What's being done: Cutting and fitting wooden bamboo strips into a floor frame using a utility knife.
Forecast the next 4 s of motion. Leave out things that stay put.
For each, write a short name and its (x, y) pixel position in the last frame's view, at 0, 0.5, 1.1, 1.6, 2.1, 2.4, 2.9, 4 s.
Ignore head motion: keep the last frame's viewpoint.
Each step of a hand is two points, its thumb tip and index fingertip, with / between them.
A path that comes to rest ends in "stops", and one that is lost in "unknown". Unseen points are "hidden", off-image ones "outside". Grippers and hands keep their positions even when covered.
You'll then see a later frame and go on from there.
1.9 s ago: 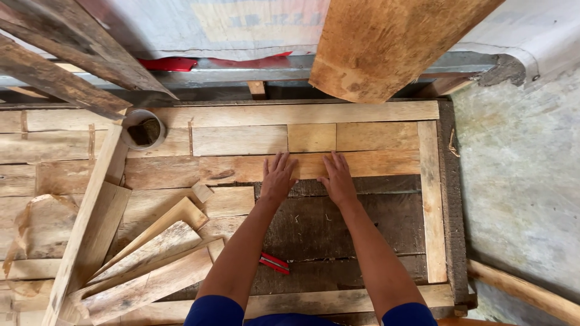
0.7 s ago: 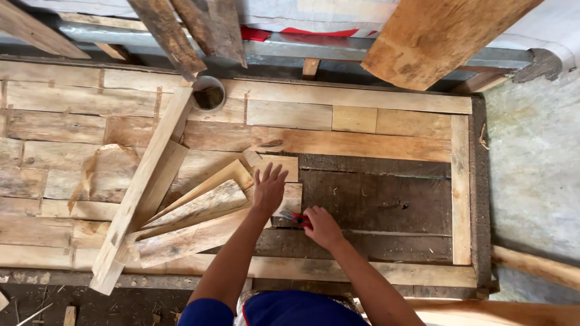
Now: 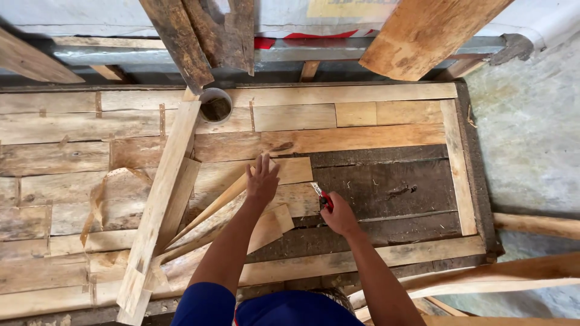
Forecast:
red utility knife: (324, 198) (311, 161) (290, 143) (282, 145) stops
left hand: (278, 180)/(277, 164) (278, 161)/(272, 143) (278, 154)/(271, 134) stops
right hand: (322, 207)/(328, 205) (308, 171)/(313, 164) (287, 151)/(292, 135) (282, 156)/(288, 134) stops

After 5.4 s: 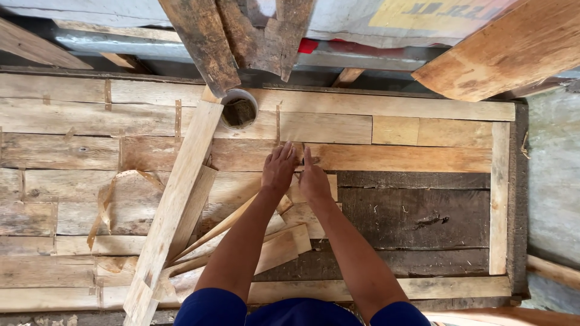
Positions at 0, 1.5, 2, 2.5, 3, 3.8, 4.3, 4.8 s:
red utility knife: (304, 160) (303, 180) (305, 187) (308, 162) (305, 160) (304, 172) (309, 189) (306, 160)
right hand: (302, 177)/(310, 147) (301, 193)/(309, 167) (300, 201)/(310, 175) (306, 174)/(315, 150) (303, 172)/(312, 146) (302, 189)/(310, 163) (305, 203)/(313, 177) (302, 170)/(312, 147)

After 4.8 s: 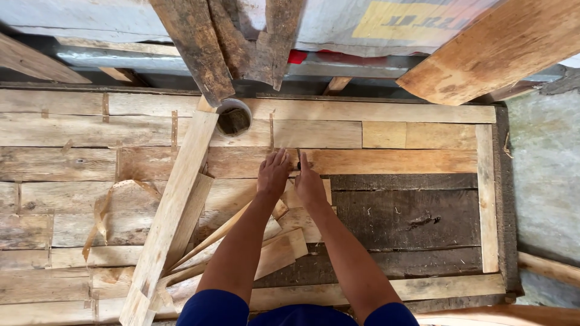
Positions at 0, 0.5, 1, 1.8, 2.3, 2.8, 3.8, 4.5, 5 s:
red utility knife: (300, 164) (299, 164) (297, 164) (299, 179) (299, 188) (313, 147) (310, 148) (310, 148) (305, 162)
left hand: (287, 172)/(287, 153) (287, 172)/(287, 154) (287, 171)/(287, 152) (287, 169)/(288, 152) (285, 168)/(287, 151) (288, 167)/(286, 150) (289, 155)/(279, 152) (286, 158)/(274, 149) (291, 166)/(289, 152)
right hand: (297, 174)/(306, 151) (297, 174)/(306, 151) (296, 176)/(304, 150) (297, 195)/(304, 169) (297, 202)/(305, 176) (310, 155)/(311, 152) (309, 154)/(312, 152) (308, 157)/(313, 153) (304, 172)/(312, 150)

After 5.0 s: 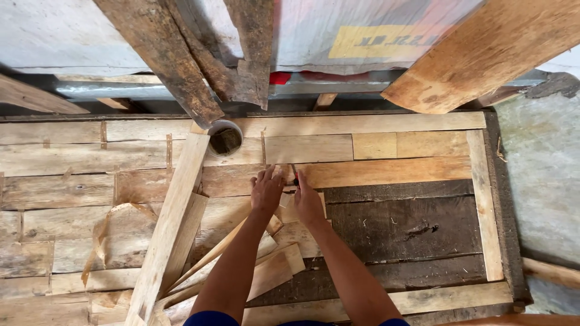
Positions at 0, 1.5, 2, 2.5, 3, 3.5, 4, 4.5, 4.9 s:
red utility knife: (296, 179) (289, 187) (290, 191) (291, 206) (293, 188) (292, 187) (292, 187) (292, 195) (294, 207)
right hand: (296, 190)/(302, 168) (288, 201)/(294, 177) (287, 203)/(295, 179) (290, 217)/(296, 192) (293, 200)/(299, 180) (291, 198)/(298, 177) (290, 195)/(296, 177) (289, 207)/(296, 183) (291, 221)/(298, 195)

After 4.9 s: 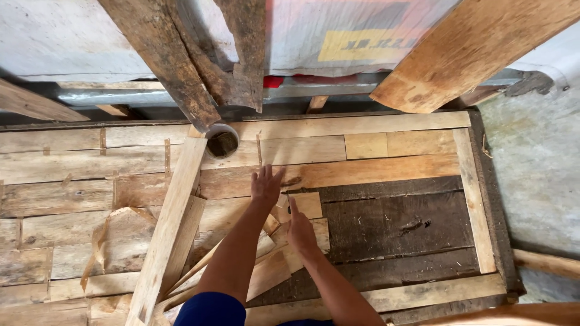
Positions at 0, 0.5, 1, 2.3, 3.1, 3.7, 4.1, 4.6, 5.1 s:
red utility knife: (290, 207) (298, 170) (297, 170) (294, 171) (293, 175) (357, 183) (373, 180) (370, 180) (368, 180)
small rectangular wood offcut: hidden hidden (275, 174) (275, 172) (253, 177) stops
left hand: (273, 186)/(283, 166) (279, 190)/(279, 166) (276, 177)/(264, 169) (279, 175)/(270, 174) (285, 206)/(280, 186) (306, 195)/(297, 179) (329, 193)/(322, 172) (328, 189)/(320, 171) (327, 187)/(319, 170)
right hand: (287, 221)/(293, 196) (296, 179)/(299, 173) (296, 178)/(301, 170) (294, 179)/(297, 170) (294, 182)/(297, 171) (355, 190)/(357, 180) (372, 187)/(374, 175) (370, 190)/(375, 175) (366, 190)/(373, 173)

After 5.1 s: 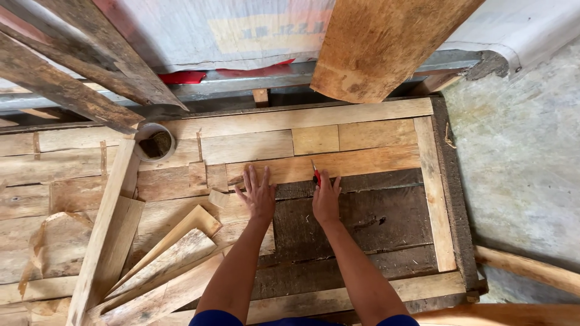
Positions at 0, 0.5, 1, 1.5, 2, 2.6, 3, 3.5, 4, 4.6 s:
red utility knife: (317, 177) (316, 176) (314, 177) (316, 178) (314, 178) (315, 177) (317, 177) (318, 176) (320, 177) (332, 194)
left hand: (275, 184)/(268, 166) (274, 183)/(267, 166) (274, 183)/(268, 165) (276, 182)/(269, 165) (272, 187)/(267, 170) (273, 187)/(268, 170) (274, 188)/(268, 171) (275, 188)/(269, 171) (274, 191)/(269, 170) (243, 222)/(243, 216)
right hand: (315, 187)/(323, 169) (314, 186)/(319, 171) (314, 188)/(319, 171) (315, 188)/(318, 172) (315, 189)/(317, 174) (316, 188)/(318, 173) (318, 186)/(321, 172) (321, 186)/(324, 170) (320, 186)/(323, 171) (330, 200)/(333, 189)

